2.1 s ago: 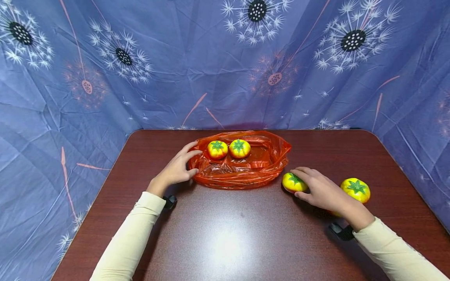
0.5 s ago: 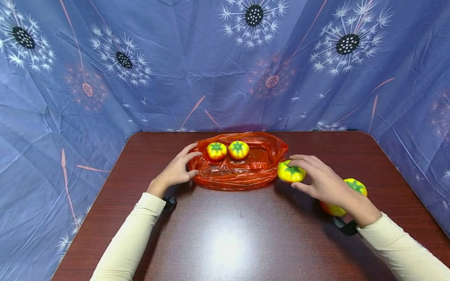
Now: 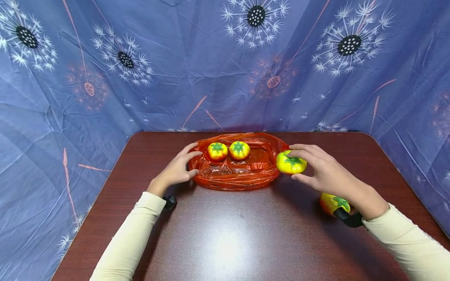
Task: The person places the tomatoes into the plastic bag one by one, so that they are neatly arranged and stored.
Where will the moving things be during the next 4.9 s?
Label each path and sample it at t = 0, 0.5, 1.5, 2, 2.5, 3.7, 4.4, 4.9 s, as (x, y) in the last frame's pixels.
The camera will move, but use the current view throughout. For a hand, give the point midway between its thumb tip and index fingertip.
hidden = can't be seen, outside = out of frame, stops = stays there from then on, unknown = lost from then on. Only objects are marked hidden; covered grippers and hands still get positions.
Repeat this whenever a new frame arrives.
yellow-red tomato: (291, 162) (271, 152) (251, 139) (255, 141) (255, 148) stops
right hand: (294, 167) (275, 156) (254, 143) (258, 144) (258, 150) (263, 152) stops

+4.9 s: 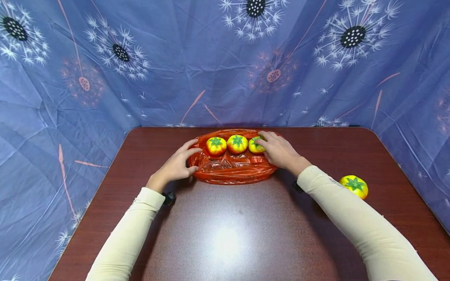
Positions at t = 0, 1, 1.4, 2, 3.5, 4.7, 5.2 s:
yellow-red tomato: (334, 201) (334, 201) (334, 201) (334, 201) (319, 193) (315, 187) (309, 186)
right hand: (263, 147) (282, 152) (310, 156) (331, 180) (323, 193) (317, 190) (310, 191)

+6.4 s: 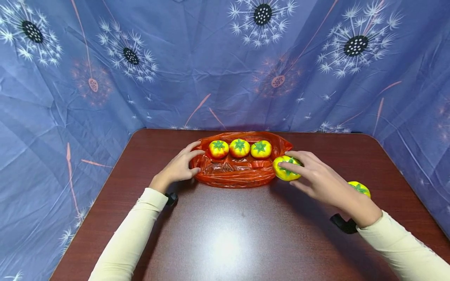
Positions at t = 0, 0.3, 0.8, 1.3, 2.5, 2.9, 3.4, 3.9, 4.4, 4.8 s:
yellow-red tomato: (287, 169) (279, 164) (267, 162) (256, 162) (229, 162) (227, 165) (230, 162) stops
right hand: (290, 176) (282, 172) (270, 170) (258, 169) (230, 166) (227, 168) (230, 165) (232, 165) stops

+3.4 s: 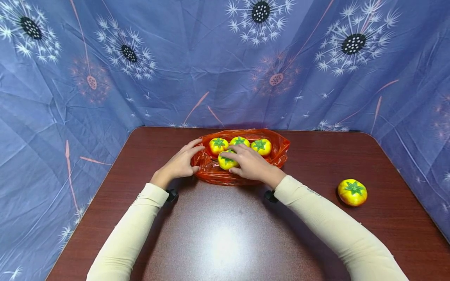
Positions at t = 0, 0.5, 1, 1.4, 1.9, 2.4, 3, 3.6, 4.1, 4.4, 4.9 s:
right hand: (228, 163) (230, 163) (232, 163) (232, 162) (235, 157) (247, 172) (305, 171) (343, 168) (350, 178) (361, 180) (358, 183)

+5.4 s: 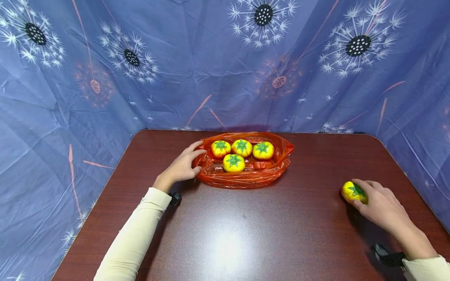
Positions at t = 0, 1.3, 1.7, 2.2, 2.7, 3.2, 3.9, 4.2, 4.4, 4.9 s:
yellow-red tomato: (355, 193) (355, 191) (353, 189) (349, 176) (343, 171) (333, 165) (293, 160) (277, 162) (269, 163) (258, 162)
right hand: (360, 192) (358, 191) (355, 188) (352, 179) (345, 175) (336, 171) (295, 166) (280, 168) (272, 169) (260, 166)

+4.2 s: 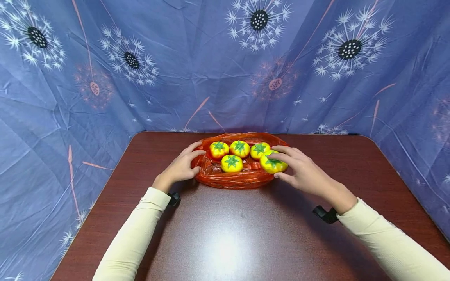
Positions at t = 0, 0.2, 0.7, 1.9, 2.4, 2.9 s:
yellow-red tomato: (274, 162) (266, 163) (256, 161) (249, 163) stops
right hand: (276, 167) (269, 168) (258, 166) (251, 164) stops

